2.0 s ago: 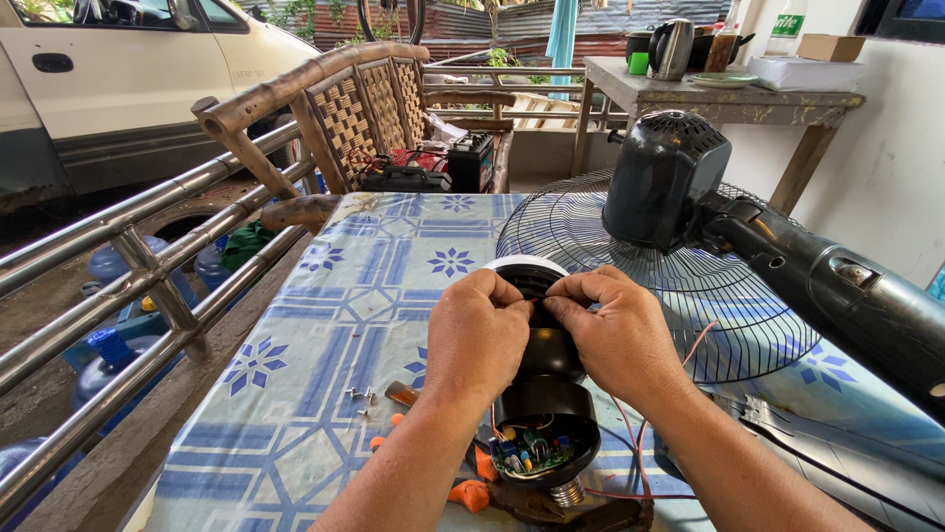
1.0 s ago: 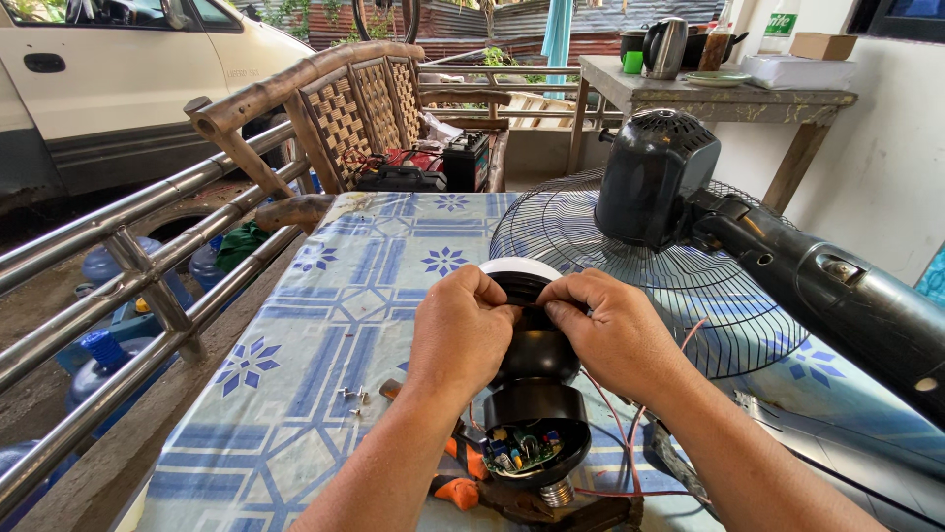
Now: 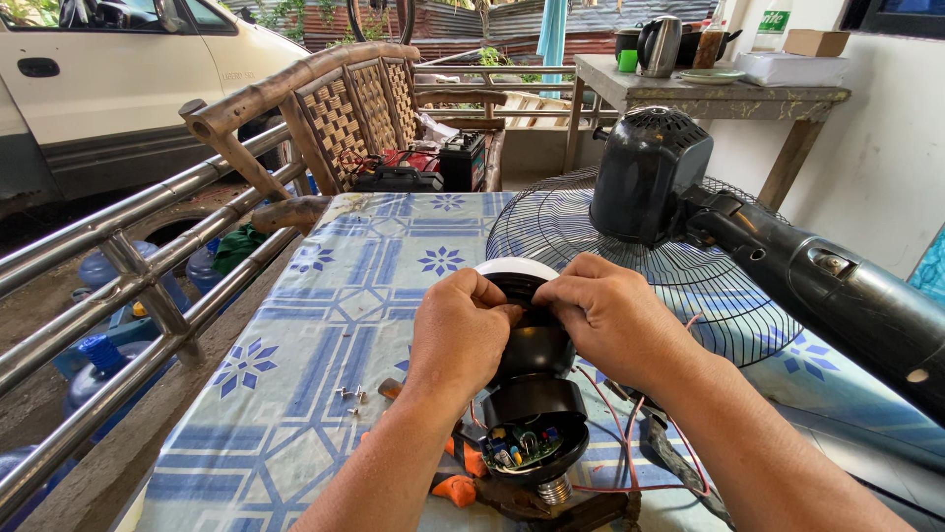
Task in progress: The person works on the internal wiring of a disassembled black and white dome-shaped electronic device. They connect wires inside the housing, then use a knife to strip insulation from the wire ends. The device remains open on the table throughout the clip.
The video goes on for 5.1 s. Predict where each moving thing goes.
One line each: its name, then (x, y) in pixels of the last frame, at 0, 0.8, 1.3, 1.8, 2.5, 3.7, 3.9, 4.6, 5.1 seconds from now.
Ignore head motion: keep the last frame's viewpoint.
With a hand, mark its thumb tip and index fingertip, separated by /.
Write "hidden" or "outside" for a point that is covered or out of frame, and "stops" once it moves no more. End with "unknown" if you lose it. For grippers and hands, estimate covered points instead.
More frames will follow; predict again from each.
black and white dome-shaped bulb device: (532, 362) (529, 359) (528, 356) (524, 357) (530, 356) (551, 359) (553, 357) (543, 348) (535, 348)
left hand: (519, 309)/(503, 309) (512, 308)/(505, 310) (512, 306)/(505, 309) (500, 323)/(498, 318) (505, 325)/(501, 324) (536, 310)/(525, 312) (544, 309)/(526, 313) (517, 323)/(510, 288) (523, 306)/(489, 270)
right hand: (560, 309)/(538, 299) (556, 311)/(542, 302) (560, 309)/(547, 300) (553, 302)/(552, 293) (555, 310)/(553, 299) (565, 265)/(569, 266) (573, 262)/(578, 264) (574, 313)/(580, 276) (543, 345)/(557, 312)

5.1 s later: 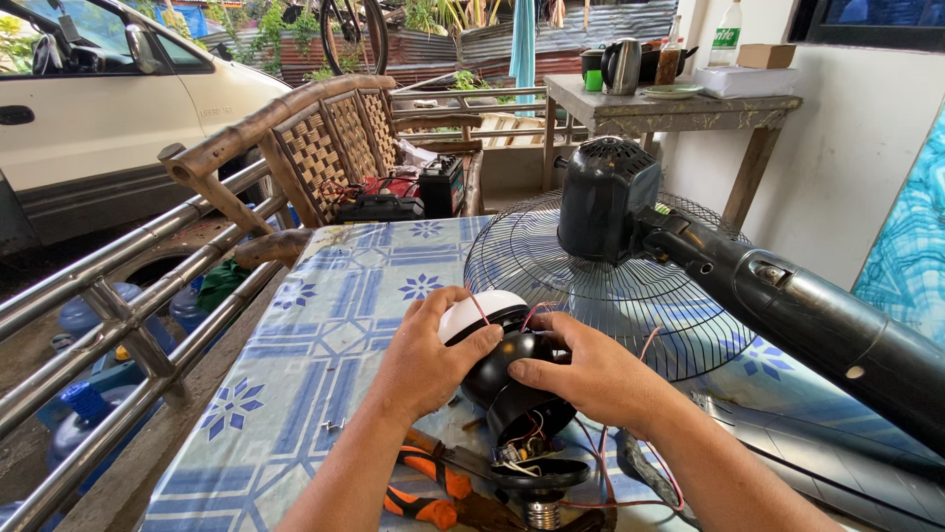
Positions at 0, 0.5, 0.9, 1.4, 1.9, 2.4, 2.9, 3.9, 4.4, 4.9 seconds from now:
black and white dome-shaped bulb device: (506, 369) (498, 364) (504, 358) (504, 348) (497, 363) (500, 365) (513, 357) (514, 364) (523, 367) (523, 368)
left hand: (492, 330)/(460, 297) (480, 316)/(468, 300) (485, 322)/(465, 304) (486, 322)/(469, 301) (477, 321)/(466, 301) (481, 346)/(470, 283) (516, 384)/(473, 287) (493, 340)/(499, 331) (508, 324)/(497, 327) (512, 339)/(501, 302)
right hand: (511, 367)/(527, 333) (520, 360)/(537, 313) (494, 385)/(531, 346) (492, 383)/(537, 319) (512, 345)/(512, 314) (511, 323)/(507, 317) (517, 308)/(512, 316) (521, 298)/(512, 308) (519, 316)/(514, 308) (516, 329)/(528, 312)

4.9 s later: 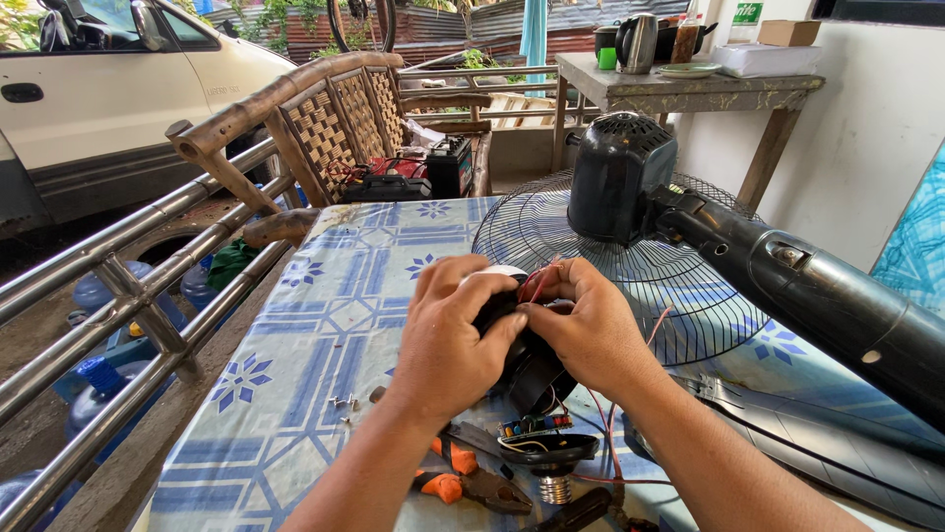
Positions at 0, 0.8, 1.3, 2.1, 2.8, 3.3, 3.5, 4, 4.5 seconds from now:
black and white dome-shaped bulb device: (530, 347) (520, 339) (519, 337) (518, 332) (517, 332) (513, 339) (511, 339) (511, 337) (506, 325)
left hand: (519, 318)/(508, 279) (520, 372)/(487, 264) (503, 360)/(479, 261) (503, 371)/(473, 271) (506, 381)/(480, 279) (508, 378)/(473, 279) (502, 375)/(472, 279) (501, 368)/(465, 276) (492, 337)/(454, 279)
right hand: (523, 309)/(536, 291) (533, 322)/(542, 303) (528, 332)/(553, 340) (511, 359)/(535, 339) (515, 362)/(534, 331) (523, 332)/(527, 312) (530, 324)/(523, 322) (532, 325)/(521, 320) (540, 326)/(534, 296)

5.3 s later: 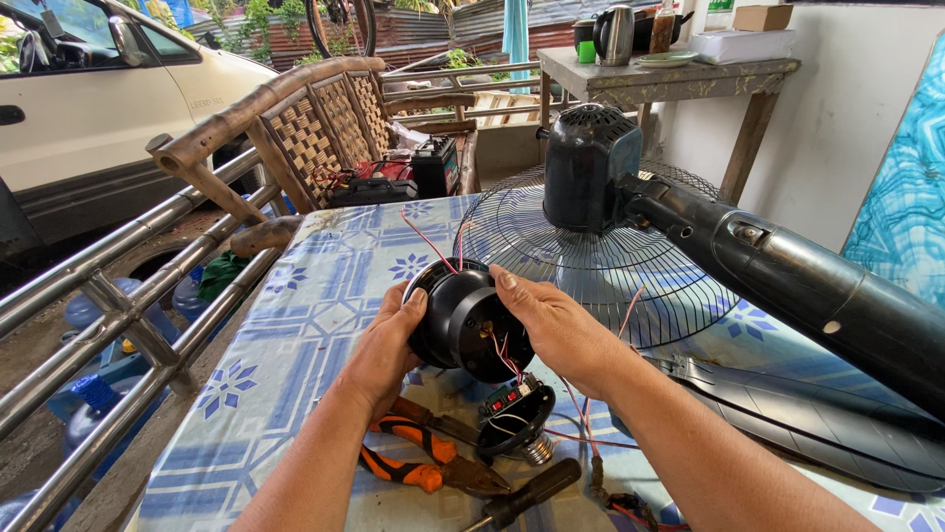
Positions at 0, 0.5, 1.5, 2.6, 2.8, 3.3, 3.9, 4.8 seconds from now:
black and white dome-shaped bulb device: (470, 318) (468, 320) (455, 321) (491, 309) (490, 310) (491, 307) (485, 293) (485, 293)
long red and black wire lead: (586, 414) (586, 414) (586, 414) (586, 414) (586, 414) (594, 374) (576, 367) (555, 346)
left hand: (419, 288)/(416, 278) (412, 286)/(436, 282) (402, 287)/(430, 282) (488, 334)/(430, 257) (482, 332)/(426, 256) (491, 328)/(464, 271) (571, 359)/(560, 355) (554, 348)/(551, 359)
right hand: (506, 274)/(489, 280) (498, 277)/(477, 278) (508, 337)/(474, 281) (544, 344)/(520, 297) (572, 353)/(546, 330) (592, 385)/(574, 376) (579, 319)/(579, 295) (589, 283)/(564, 279)

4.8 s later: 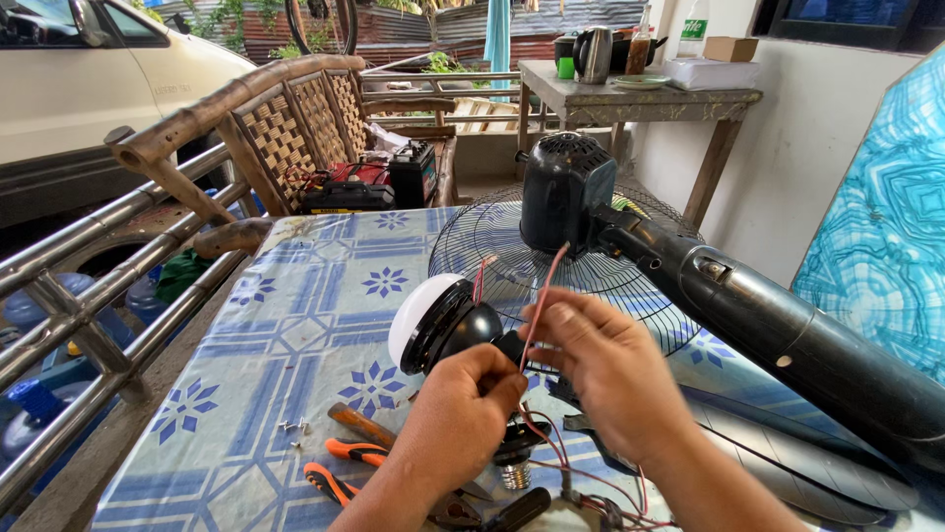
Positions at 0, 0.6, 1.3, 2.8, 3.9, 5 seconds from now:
black and white dome-shaped bulb device: (462, 330) (462, 330) (462, 330) (434, 375) (431, 375) (451, 367)
knife with wooden handle: (387, 437) (387, 437) hidden (398, 461) (388, 462) (439, 319)
long red and black wire lead: (524, 381) (519, 410) (481, 390) (478, 357) stops
left hand: (525, 379)/(521, 389) (480, 333)/(486, 341) (437, 300)/(436, 287) (374, 446)/(375, 439) (371, 458)/(383, 450) (451, 332)/(441, 331)
right hand: (561, 315)/(537, 309) (504, 366)/(494, 367) (464, 299)/(459, 285) (463, 312)/(457, 307) (460, 311)/(452, 308) (466, 305)/(457, 308)

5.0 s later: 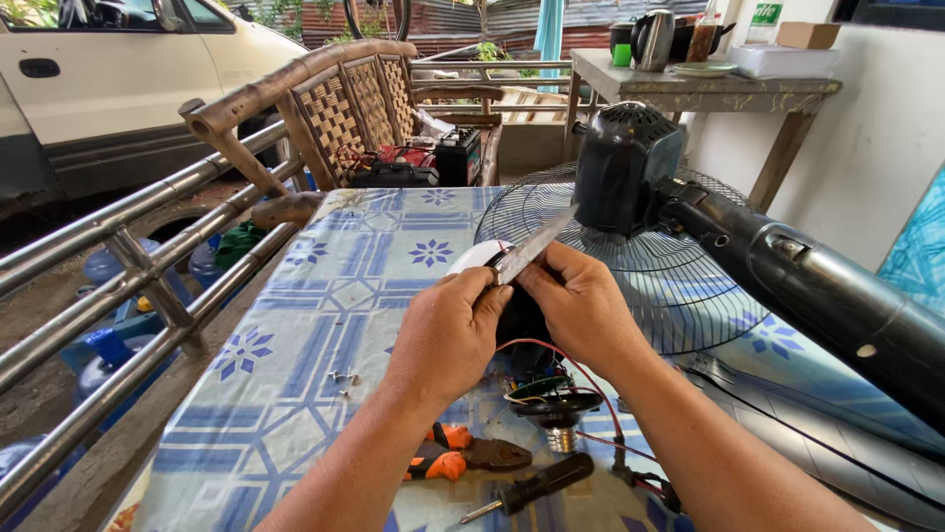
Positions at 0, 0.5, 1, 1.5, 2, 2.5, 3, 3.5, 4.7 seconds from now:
knife with wooden handle: (509, 266) (511, 266) (508, 269) (511, 271) (502, 272) (492, 275) (484, 275) (479, 278) (508, 278)
left hand: (507, 293)/(496, 293) (505, 289)/(493, 294) (502, 292)/(490, 298) (502, 290)/(491, 299) (494, 289)/(481, 294) (483, 292)/(474, 297) (477, 293)/(466, 296) (470, 295)/(461, 293) (501, 299)/(491, 304)

